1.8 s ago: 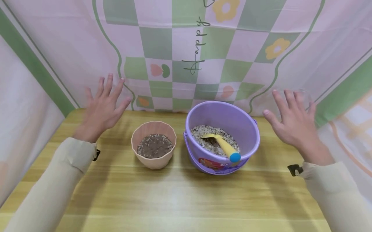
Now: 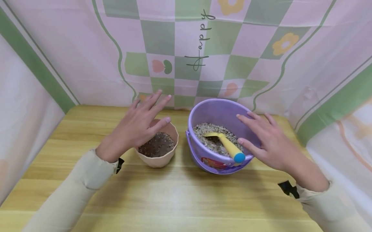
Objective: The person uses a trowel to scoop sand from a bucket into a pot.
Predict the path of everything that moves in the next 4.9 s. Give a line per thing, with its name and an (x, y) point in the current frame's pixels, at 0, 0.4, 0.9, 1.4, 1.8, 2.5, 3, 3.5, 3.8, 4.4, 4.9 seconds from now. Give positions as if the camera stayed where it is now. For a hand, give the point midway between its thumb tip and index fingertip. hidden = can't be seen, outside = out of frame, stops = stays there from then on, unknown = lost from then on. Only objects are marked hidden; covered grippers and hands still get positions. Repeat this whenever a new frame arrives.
yellow toy trowel with blue end cap: (224, 140) (224, 140) (224, 140) (224, 140) (224, 140) (226, 137) (227, 132) (229, 127) (230, 127) (239, 123) (242, 126)
left hand: (178, 108) (186, 115) (198, 123) (206, 131) (209, 134) (210, 136) unknown
right hand: (245, 128) (242, 135) (241, 143) (241, 146) (235, 154) (235, 143) (238, 134) (244, 125) (242, 129) (257, 123) (260, 123)

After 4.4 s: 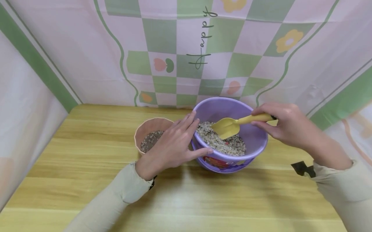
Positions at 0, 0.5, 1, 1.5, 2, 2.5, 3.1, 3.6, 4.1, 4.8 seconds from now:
yellow toy trowel with blue end cap: (242, 121) (244, 125) (244, 132) (242, 134) (247, 132) (257, 135) (250, 138) (247, 140) (244, 140) (243, 140)
right hand: (260, 121) (263, 122) (261, 127) (254, 136) (263, 133) (271, 134) (264, 137) (261, 139) (256, 140) (255, 142)

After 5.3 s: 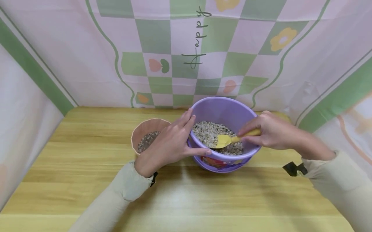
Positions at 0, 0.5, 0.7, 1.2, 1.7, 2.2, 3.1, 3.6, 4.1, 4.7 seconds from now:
yellow toy trowel with blue end cap: (236, 139) (234, 140) (234, 140) (233, 140) (230, 138) (230, 137) (228, 136) (228, 133) (228, 133) (232, 131)

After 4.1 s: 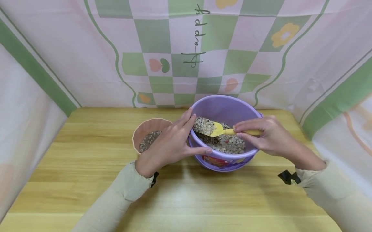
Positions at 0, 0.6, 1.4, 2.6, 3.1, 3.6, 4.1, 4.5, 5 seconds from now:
yellow toy trowel with blue end cap: (229, 131) (233, 130) (240, 128) (245, 124) (245, 122) (240, 121) (233, 120) (224, 122) (205, 126)
right hand: (243, 135) (248, 133) (259, 133) (268, 130) (267, 128) (262, 128) (255, 126) (245, 128) (226, 132)

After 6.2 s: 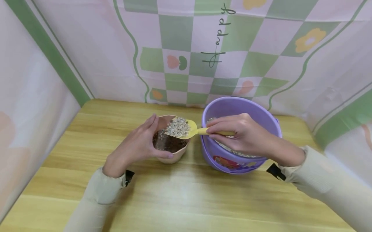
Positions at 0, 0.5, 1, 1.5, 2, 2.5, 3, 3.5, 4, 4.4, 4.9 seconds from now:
yellow toy trowel with blue end cap: (201, 131) (200, 130) (197, 132) (196, 132) (197, 130) (197, 128) (197, 126) (201, 124) (212, 121) (223, 119) (243, 117)
left hand: (174, 135) (174, 135) (174, 135) (176, 137) (175, 136) (175, 136) (175, 136) (174, 135) (175, 135) (179, 129) (196, 124)
right hand: (216, 136) (215, 134) (210, 136) (212, 137) (213, 134) (215, 132) (217, 131) (215, 129) (228, 128) (241, 125) (264, 126)

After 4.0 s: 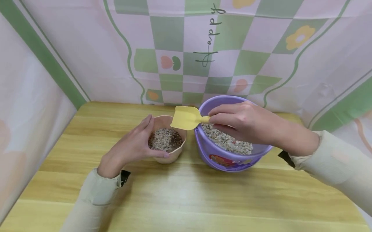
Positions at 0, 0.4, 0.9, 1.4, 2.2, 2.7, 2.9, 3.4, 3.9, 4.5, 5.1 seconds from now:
yellow toy trowel with blue end cap: (203, 119) (214, 116) (233, 114) (245, 120) (254, 135) (258, 136) (255, 137) (251, 138) (248, 137) (246, 137) (244, 135)
left hand: (170, 134) (174, 128) (190, 123) (209, 122) (220, 127) stops
right hand: (219, 125) (232, 122) (254, 123) (265, 128) (267, 139) (272, 140) (269, 139) (264, 142) (260, 140) stops

